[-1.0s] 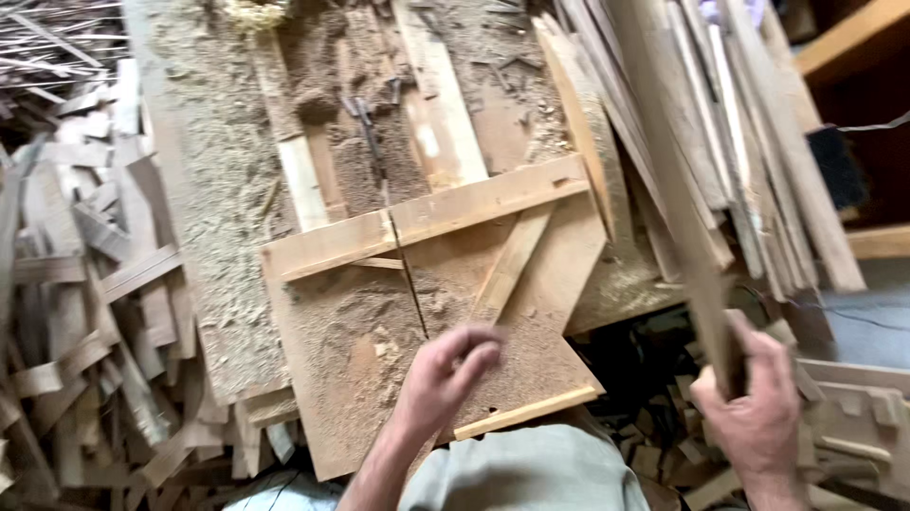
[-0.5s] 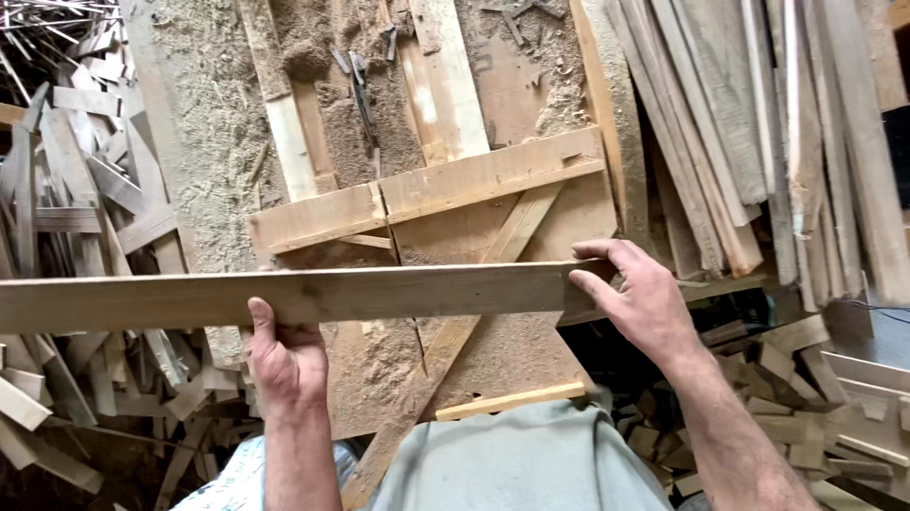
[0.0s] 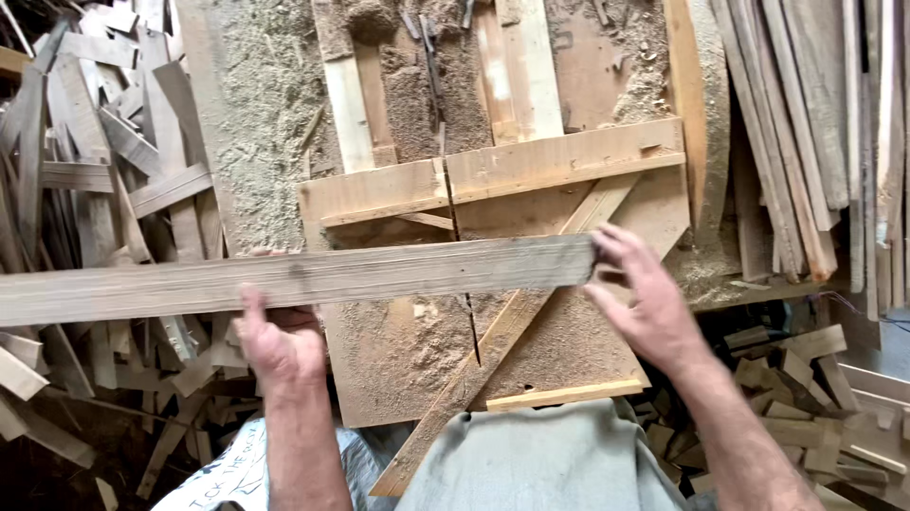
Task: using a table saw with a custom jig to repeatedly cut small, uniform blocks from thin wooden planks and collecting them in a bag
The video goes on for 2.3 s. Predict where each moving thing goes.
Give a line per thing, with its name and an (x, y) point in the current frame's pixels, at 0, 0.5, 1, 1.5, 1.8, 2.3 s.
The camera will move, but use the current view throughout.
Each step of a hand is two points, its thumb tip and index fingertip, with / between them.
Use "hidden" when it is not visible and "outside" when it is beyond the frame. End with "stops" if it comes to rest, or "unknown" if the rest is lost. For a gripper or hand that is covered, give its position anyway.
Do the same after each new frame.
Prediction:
long thin wooden plank: (270, 281) (414, 118) (411, 296) (339, 316) (312, 321) (218, 259)
left hand: (249, 295)/(247, 282) (299, 350)/(242, 272) (389, 331)/(410, 262) (324, 337)/(327, 287) (304, 346)/(295, 296) (226, 285)/(214, 233)
right hand: (585, 292)/(589, 234) (555, 251)/(529, 207) (545, 247)/(517, 256) (619, 231)/(642, 202) (601, 249)/(613, 216) (465, 209)/(457, 193)

